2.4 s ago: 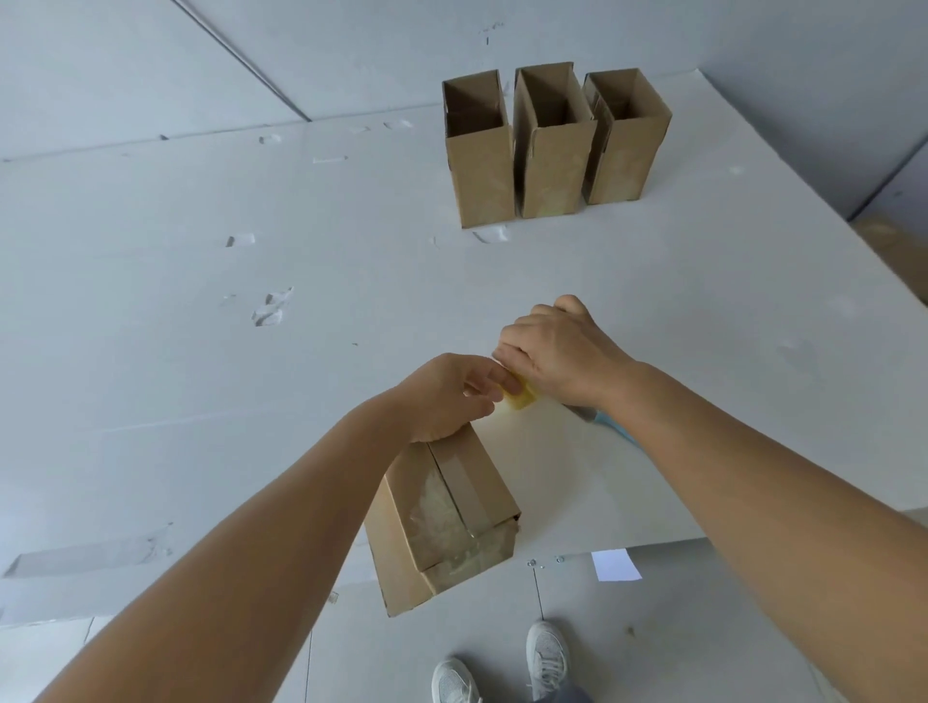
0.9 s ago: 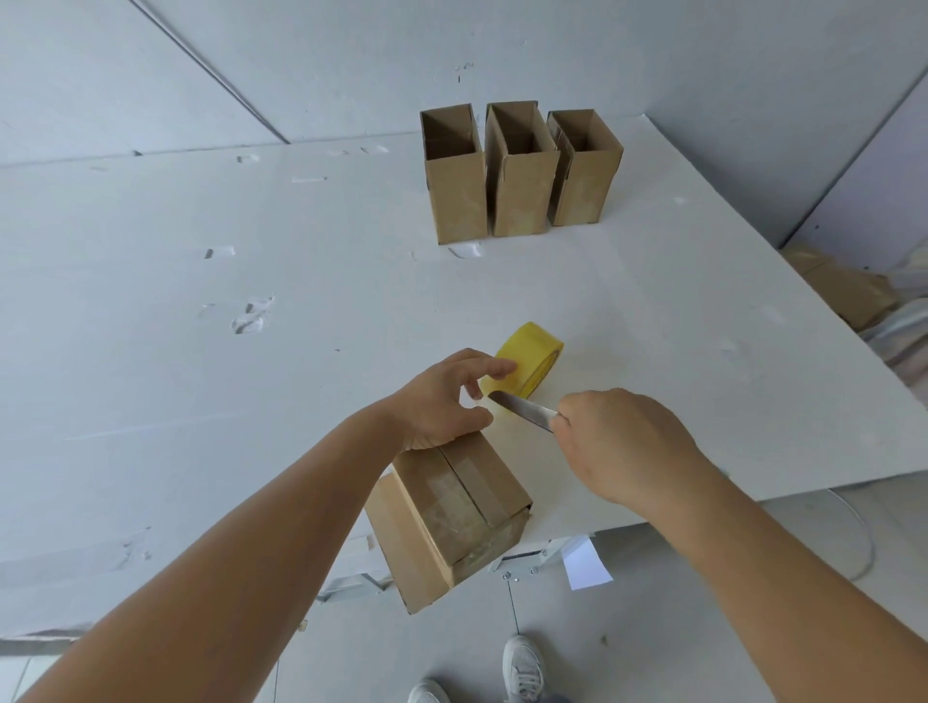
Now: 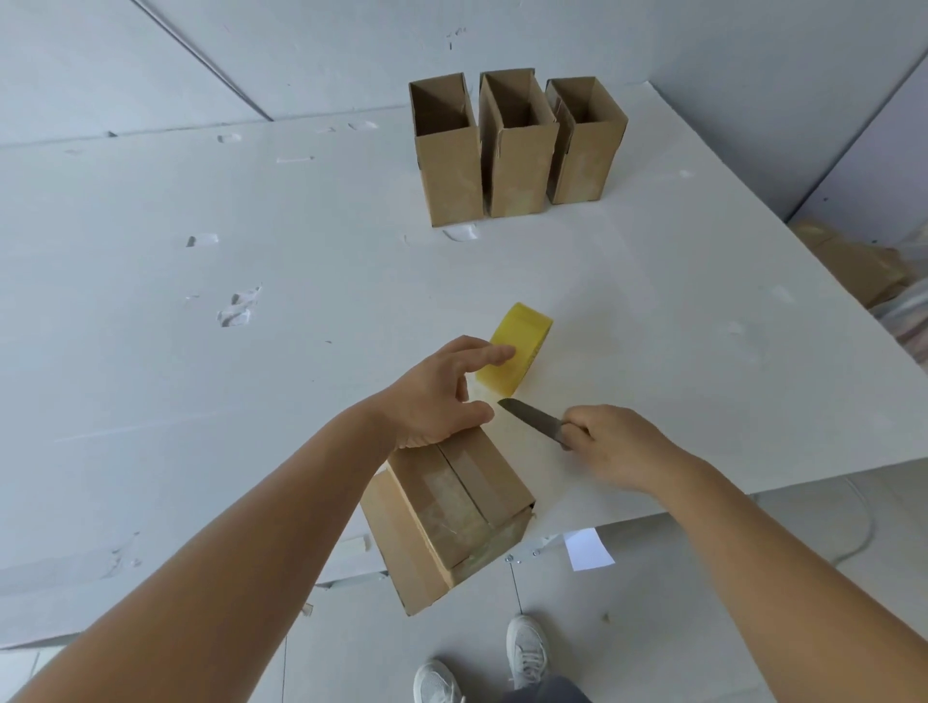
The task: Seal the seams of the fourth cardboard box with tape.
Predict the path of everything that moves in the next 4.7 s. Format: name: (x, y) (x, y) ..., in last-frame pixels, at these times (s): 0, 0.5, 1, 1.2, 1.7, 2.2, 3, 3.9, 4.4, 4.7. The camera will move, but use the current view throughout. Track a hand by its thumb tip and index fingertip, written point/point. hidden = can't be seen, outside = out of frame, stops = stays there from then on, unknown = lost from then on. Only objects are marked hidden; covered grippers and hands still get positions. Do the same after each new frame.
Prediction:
cardboard box with taped flaps: (450, 515) (454, 506) (455, 509) (456, 509) (452, 503) (448, 510) (440, 516) (423, 373) stops
yellow tape roll: (515, 349) (514, 345) (509, 346) (506, 345) (470, 334) (461, 336) (464, 331) (411, 258) (531, 329) (538, 300)
knife with blue handle: (558, 429) (582, 411) stops
left hand: (493, 405)/(515, 348) (488, 402)/(512, 345) (490, 413)/(510, 344) (492, 409)/(503, 338) (456, 323)/(464, 298) (453, 322)/(455, 295) (441, 312)/(460, 293) (300, 240)/(400, 236) (454, 325)/(463, 282) (417, 314)/(419, 275)
right hand: (568, 425)/(576, 450) (473, 385)/(467, 410) (479, 393)/(476, 411) (478, 395)/(475, 407) (479, 425)/(482, 441) (480, 400)/(488, 435) (463, 425)/(454, 408) (481, 261)/(461, 258) (572, 241)/(513, 254) (528, 290)/(517, 237)

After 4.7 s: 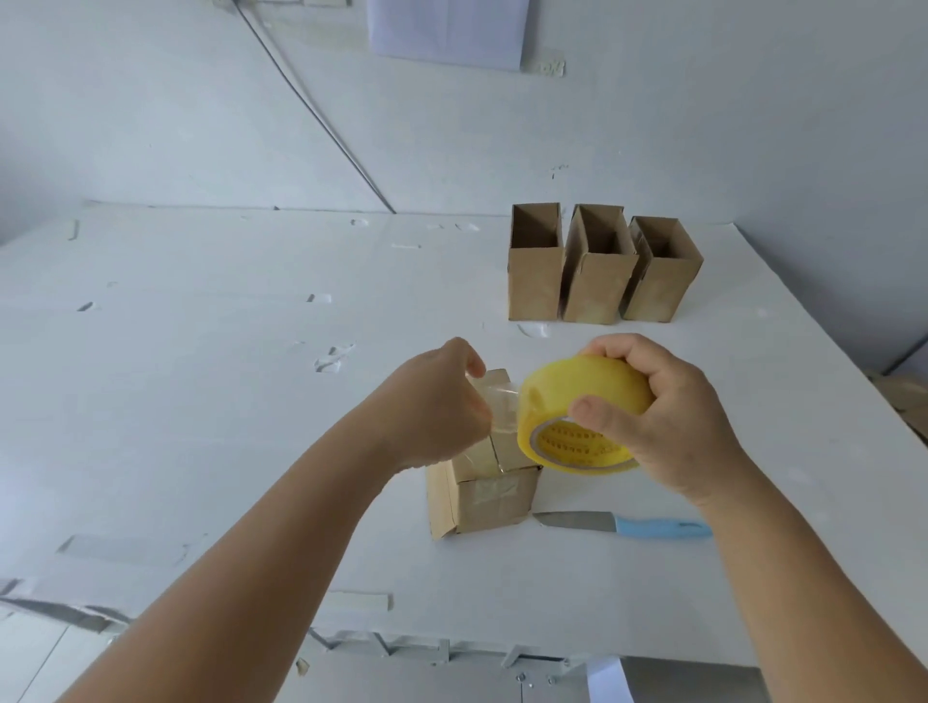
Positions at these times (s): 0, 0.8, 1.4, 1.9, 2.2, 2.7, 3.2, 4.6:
yellow tape roll: (586, 415) (582, 404) (576, 404) (612, 432) (625, 426) (632, 432) (616, 439) (579, 491)
left hand: (483, 402)/(491, 370) (472, 423)/(476, 423) (452, 408)/(462, 420) (435, 433)/(441, 445) (437, 399)/(446, 413) (417, 425)/(422, 444) (408, 444)/(414, 461) (453, 500)/(454, 440)
right hand: (578, 405)/(577, 359) (574, 401)/(566, 344) (571, 357)/(561, 368) (570, 364)/(570, 401) (583, 369)/(618, 394) (573, 392)/(601, 413) (553, 409)/(583, 419) (540, 448)/(573, 460)

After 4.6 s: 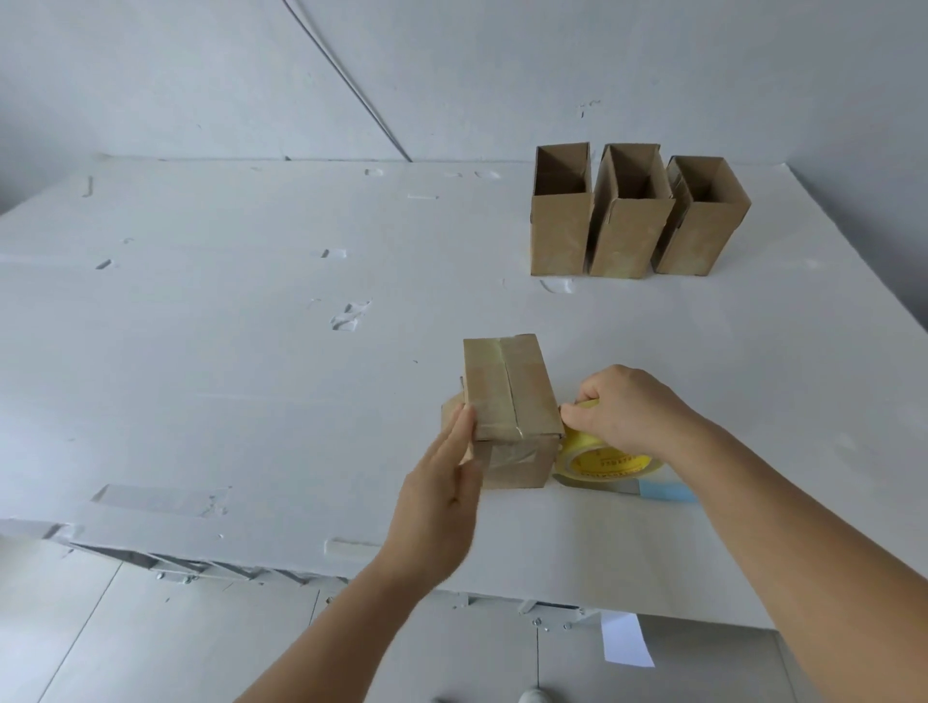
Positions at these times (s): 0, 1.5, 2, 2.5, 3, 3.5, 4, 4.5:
cardboard box with taped flaps: (508, 412) (454, 402) (475, 423) (483, 435) (488, 447) (482, 457) (472, 462) (461, 461)
yellow tape roll: (603, 452) (581, 443) (589, 418) (589, 407) (612, 384) (608, 377) (605, 383) (594, 376)
knife with blue handle: (642, 488) (642, 488) (642, 488) (642, 488) (642, 488) (641, 481) (595, 452) (574, 449)
left hand: (471, 459)/(472, 398) (515, 491)/(514, 413) (572, 400)/(553, 362) (580, 415)/(595, 397) (571, 403)/(585, 391) (564, 400)/(579, 386) (564, 404)/(577, 391) (556, 405)/(564, 386)
right hand: (563, 407)/(598, 420) (561, 430)/(558, 426) (564, 418)/(582, 412) (589, 373)/(593, 378) (666, 401)/(658, 401) (638, 490)/(641, 497) (607, 451)/(618, 461) (586, 449)/(595, 462)

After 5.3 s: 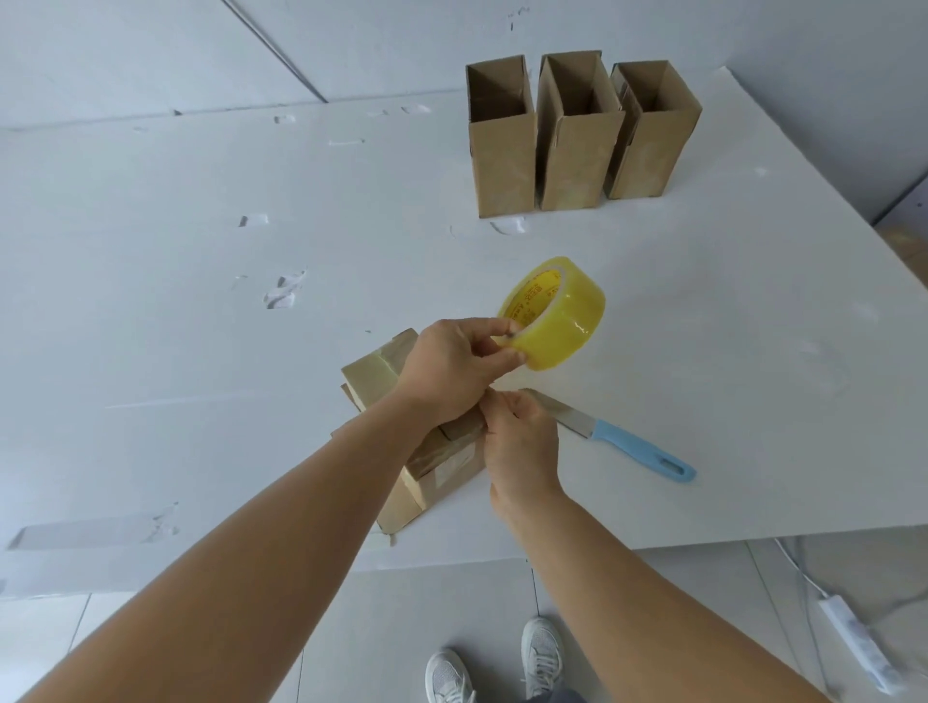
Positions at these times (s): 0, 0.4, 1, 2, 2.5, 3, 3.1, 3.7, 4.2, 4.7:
cardboard box with taped flaps: (428, 446) (427, 442) (417, 456) (375, 469) (375, 469) (375, 469) (375, 469) (389, 443) (399, 438) (404, 383)
yellow tape roll: (551, 313) (491, 246) (438, 301) (469, 285) (509, 313) (619, 354) (619, 354) (624, 368) stops
left hand: (522, 348)/(524, 333) (473, 305)/(474, 282) (430, 360)/(430, 334) (425, 334)/(460, 298) (465, 325)/(464, 346) (342, 448)/(375, 406) (363, 484)/(375, 421) (303, 491)/(342, 464) (384, 425)/(436, 390) (439, 407)/(459, 350)
right hand: (480, 392)/(477, 408) (489, 396)/(491, 409) (489, 408)/(487, 392) (458, 323)/(463, 319) (489, 326)/(502, 340) (603, 376)/(604, 376) (583, 375)/(585, 352) (452, 391)/(443, 367) (407, 386)/(398, 385) (509, 349)/(507, 363)

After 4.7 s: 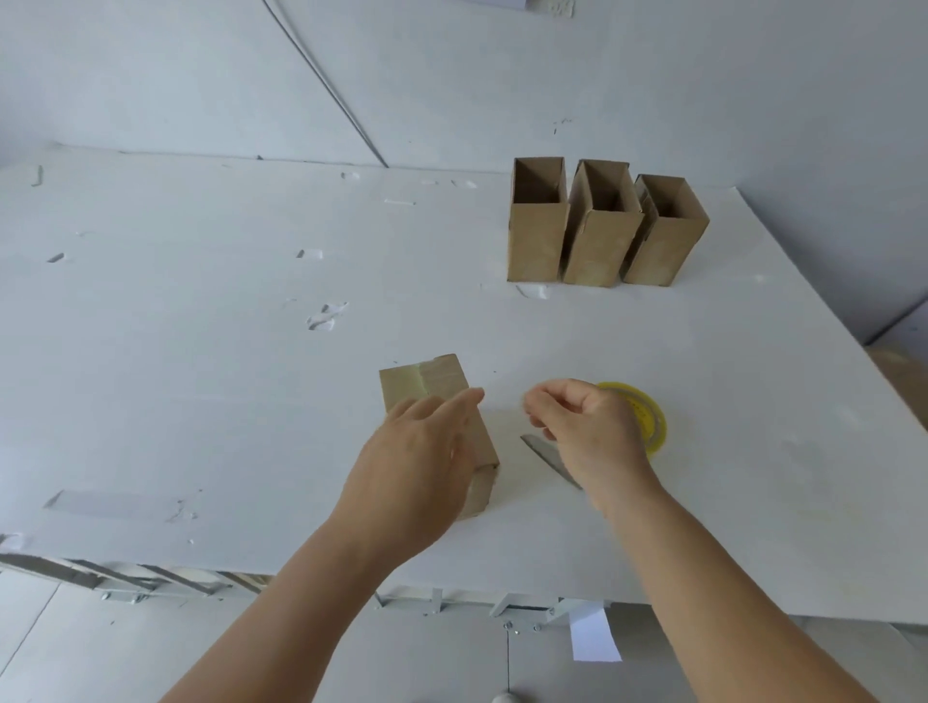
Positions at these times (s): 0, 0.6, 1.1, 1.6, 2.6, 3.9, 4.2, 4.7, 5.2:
cardboard box with taped flaps: (435, 406) (445, 420) (441, 426) (440, 433) (446, 434) (429, 413) (432, 424) stops
left hand: (462, 430)/(485, 386) (467, 450)/(469, 429) (464, 456)/(467, 427) (457, 455)/(437, 401) (459, 451)/(441, 402) (532, 425)/(540, 405) (597, 408)/(579, 412) (594, 400)/(604, 413) (615, 405)/(601, 423)
right hand: (525, 393)/(523, 404) (606, 422)/(600, 433) (603, 428)/(606, 427) (611, 421)/(620, 455) (581, 447)/(608, 438) (610, 431)/(570, 409) (630, 445)/(588, 385) (629, 404)/(614, 383) (622, 409)/(621, 430)

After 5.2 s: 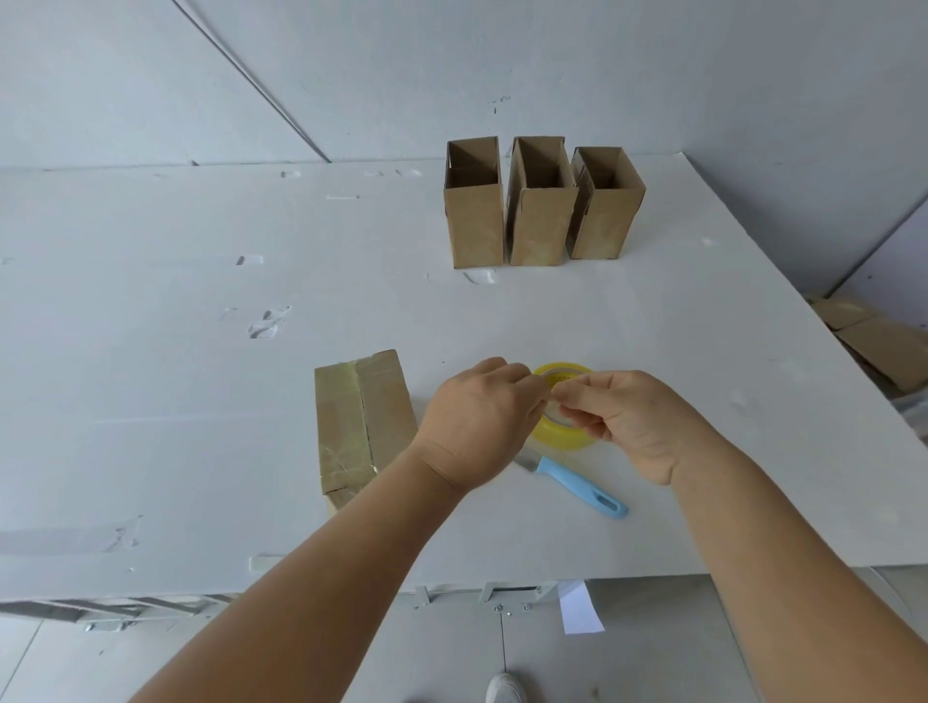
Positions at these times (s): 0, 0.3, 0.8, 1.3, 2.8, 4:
cardboard box with taped flaps: (365, 426) (365, 426) (365, 426) (365, 426) (362, 412) (363, 454)
left hand: (537, 386)/(530, 405) (542, 387)/(531, 404) (491, 393)/(488, 407) (480, 411)/(481, 425) (410, 462)/(423, 452) (345, 483)/(315, 423)
right hand: (549, 390)/(551, 410) (557, 391)/(553, 405) (563, 418)/(565, 424) (571, 427)/(567, 428) (603, 482)/(584, 438) (395, 467)/(404, 408)

